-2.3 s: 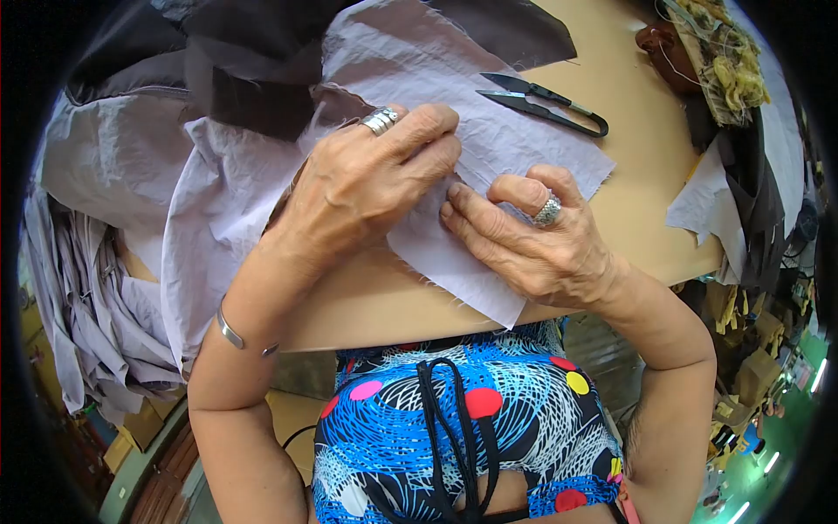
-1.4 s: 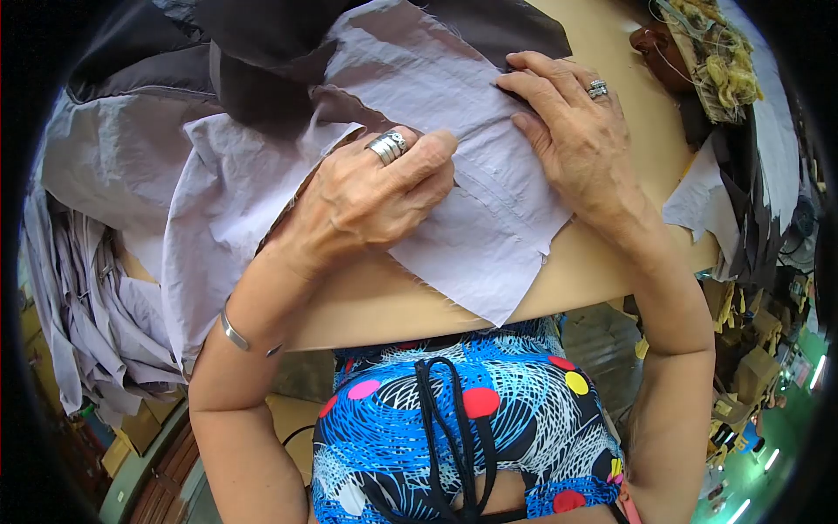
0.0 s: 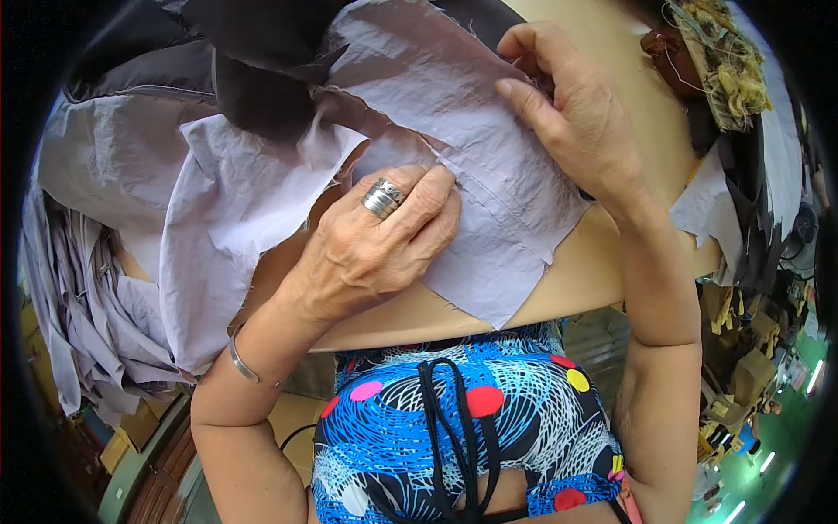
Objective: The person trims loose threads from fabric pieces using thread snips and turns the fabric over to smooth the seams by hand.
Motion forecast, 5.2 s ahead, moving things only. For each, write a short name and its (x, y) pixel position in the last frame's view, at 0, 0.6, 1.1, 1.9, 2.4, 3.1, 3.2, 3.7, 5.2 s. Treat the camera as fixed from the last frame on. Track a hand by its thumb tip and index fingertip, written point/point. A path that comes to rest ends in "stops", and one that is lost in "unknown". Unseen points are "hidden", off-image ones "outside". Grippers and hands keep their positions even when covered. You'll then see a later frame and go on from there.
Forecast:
left hand: (420, 226)/(451, 192) (410, 229)/(443, 202) (414, 233)/(432, 216) (417, 231)/(429, 215) (412, 219)/(423, 205) (406, 245)/(435, 215) (395, 226)/(413, 195) (393, 220)/(405, 197) (362, 196)/(395, 155)
right hand: (497, 79)/(501, 43) (500, 118)/(473, 19) (497, 116)/(452, 16) (508, 122)/(455, 39) (494, 93)/(439, 5) (491, 114)/(439, 29) (479, 102)/(436, 9) (465, 92)/(419, 4) (593, 114)/(577, 43)

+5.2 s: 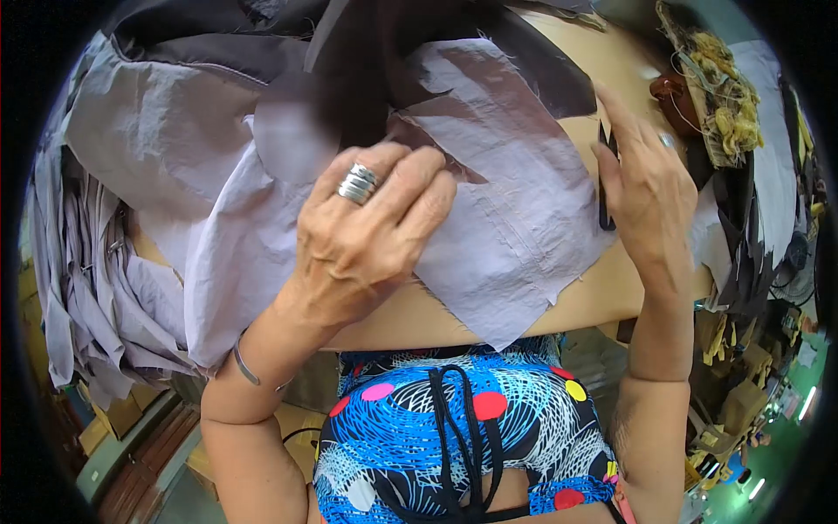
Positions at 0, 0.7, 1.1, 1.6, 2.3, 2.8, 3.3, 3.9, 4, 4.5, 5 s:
lavender and dark gray fabric garment: (452, 136) (440, 144) (438, 142) (448, 129) (464, 132) (474, 139) (472, 140) (471, 143) (472, 141) (472, 131) (469, 134)
left hand: (405, 205)/(443, 173) (423, 160)/(414, 136) (397, 155)/(394, 114) (430, 214)/(447, 190) (437, 224)/(453, 201) (444, 215)/(465, 193) (448, 228)/(471, 213) (451, 226)/(476, 218) (448, 224)/(477, 213) (435, 208)/(454, 191) (437, 208)/(464, 199)
right hand: (604, 152)/(596, 90) (475, 138)/(451, 106) (494, 142)/(472, 112) (534, 123)/(530, 64) (518, 122)/(494, 36) (520, 121)/(523, 104) (520, 122)/(519, 93) (519, 120)/(518, 94) (517, 119)/(516, 90) (518, 108)/(510, 63) (526, 115)/(508, 83)

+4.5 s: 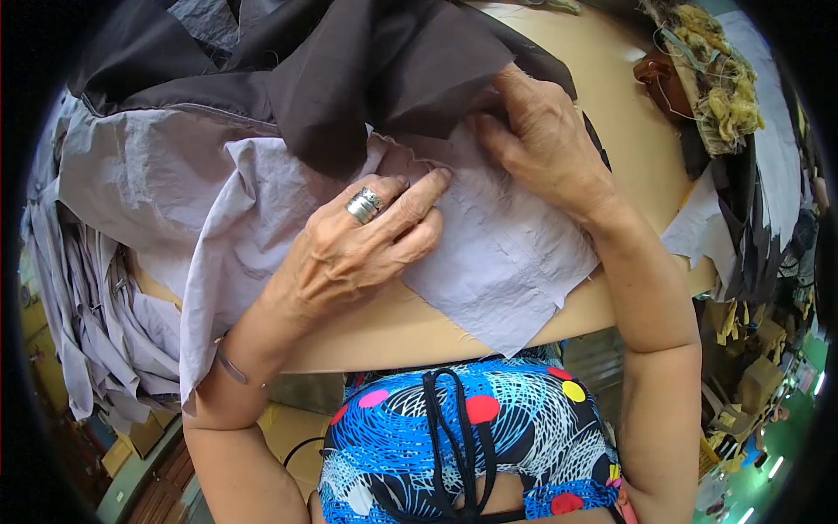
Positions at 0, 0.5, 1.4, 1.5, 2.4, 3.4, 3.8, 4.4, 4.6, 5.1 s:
lavender and dark gray fabric garment: (432, 149) (430, 152) (435, 155) (437, 156) (441, 157) (406, 175) (403, 180) stops
left hand: (404, 232)/(420, 215) (407, 233)/(430, 223) (400, 229)/(413, 208) (401, 227)/(411, 208) (422, 248)/(428, 244) (384, 160)/(372, 153) (376, 153)/(370, 147) (368, 155)/(364, 152) stops
right hand: (482, 116)/(465, 67) (492, 121)/(468, 89) (483, 120)/(454, 60) (477, 118)/(453, 52) (481, 131)/(464, 88) (412, 137)/(409, 126) (401, 139)/(400, 129) (384, 141)/(387, 128) (381, 143)/(388, 131) (382, 130)/(386, 125)

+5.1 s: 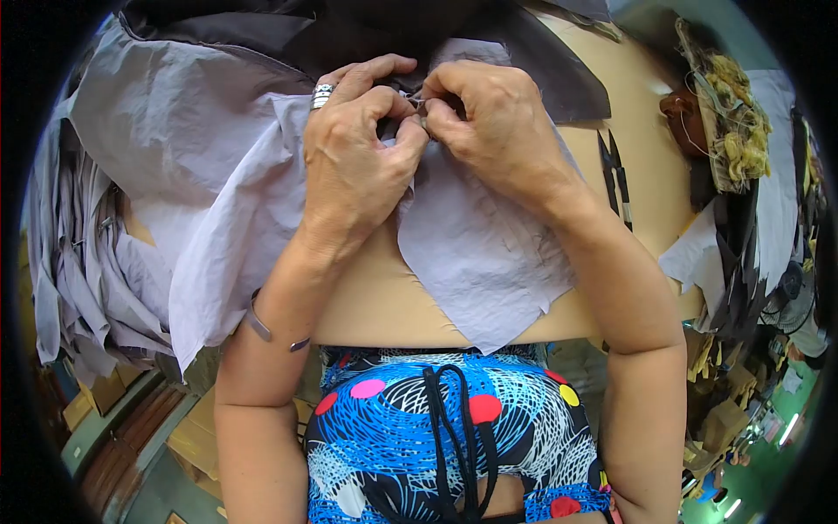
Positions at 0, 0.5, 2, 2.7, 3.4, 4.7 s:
lavender and dark gray fabric garment: (432, 157) (431, 153) (428, 155) (427, 155) (429, 152) (448, 106)
left hand: (407, 119)/(402, 118) (406, 117)/(403, 111) (400, 111)/(396, 108) (404, 109)/(403, 108) (398, 112)/(398, 107) (422, 176)/(444, 160)
right hand: (429, 102)/(431, 99) (432, 99)/(437, 87) (427, 101)/(430, 90) (421, 97)/(420, 83) (430, 82)/(432, 75) (483, 102)/(469, 90)

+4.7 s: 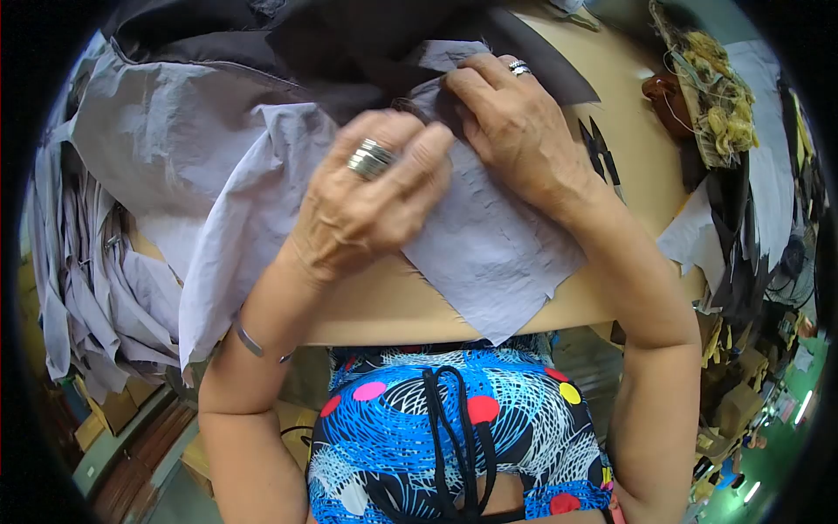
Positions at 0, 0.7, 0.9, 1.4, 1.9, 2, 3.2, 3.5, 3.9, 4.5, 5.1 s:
lavender and dark gray fabric garment: (432, 107) (434, 120) (434, 119) (434, 116) (434, 113) (434, 112) (400, 129) (399, 129) (396, 128) (394, 128) (384, 127)
left hand: (412, 176)/(432, 159) (394, 198)/(408, 186) (397, 195)/(407, 181) (401, 193)/(412, 179) (396, 191)/(410, 177) (395, 187)/(405, 172) (369, 109)/(372, 80) (369, 115)/(366, 77) (352, 103)/(380, 67) (343, 86)/(390, 60) (361, 80)/(376, 68)
right hand: (466, 101)/(452, 91) (486, 127)/(459, 107) (482, 125)/(458, 107) (487, 126)/(461, 107) (492, 110)/(469, 88) (491, 114)/(469, 91) (451, 153)/(419, 118) (453, 151)/(422, 119) (452, 152)/(417, 119) (444, 150)/(420, 114) (435, 145)/(410, 105)

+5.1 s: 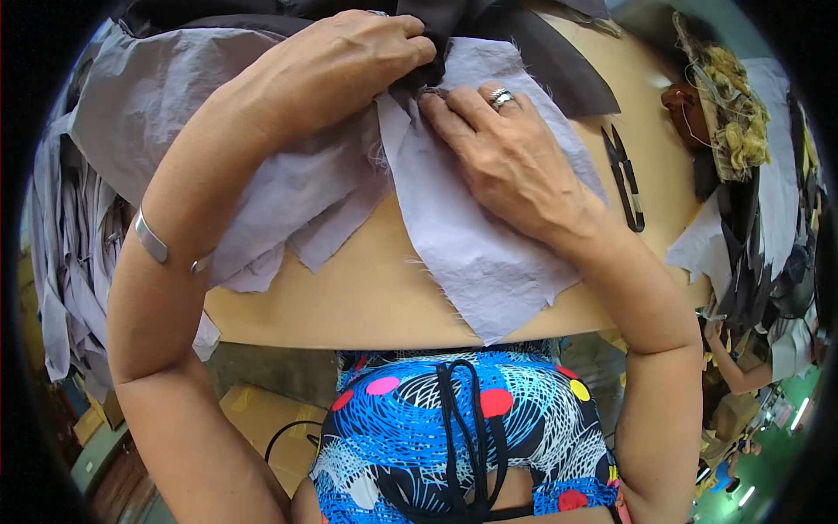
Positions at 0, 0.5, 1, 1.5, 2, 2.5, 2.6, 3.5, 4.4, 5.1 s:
lavender and dark gray fabric garment: (409, 126) (410, 126) (409, 124) (416, 119) (410, 120) (410, 113) (400, 118) (443, 125) (433, 125) (426, 140)
black thread snips: (623, 177) (623, 177) (623, 177) (623, 177) (623, 177) (623, 177) (623, 177) (623, 177) (667, 199) (458, 75)
left hand: (386, 76)/(401, 64) (383, 73)/(402, 63) (432, 64)/(412, 33) (419, 52)/(413, 37) (402, 58)/(402, 40) (401, 55)/(398, 40) (397, 55)/(394, 38) (421, 84)/(406, 37) (402, 137)/(417, 98) (402, 140)/(424, 100)
right hand: (460, 147)/(435, 104) (449, 160)/(440, 134) (453, 160)/(438, 137) (459, 158)/(446, 135) (452, 156)/(435, 136) (448, 145)/(437, 126) (440, 161)/(428, 142) (536, 276)/(531, 256) (649, 211)/(647, 175) (440, 114)/(432, 90)

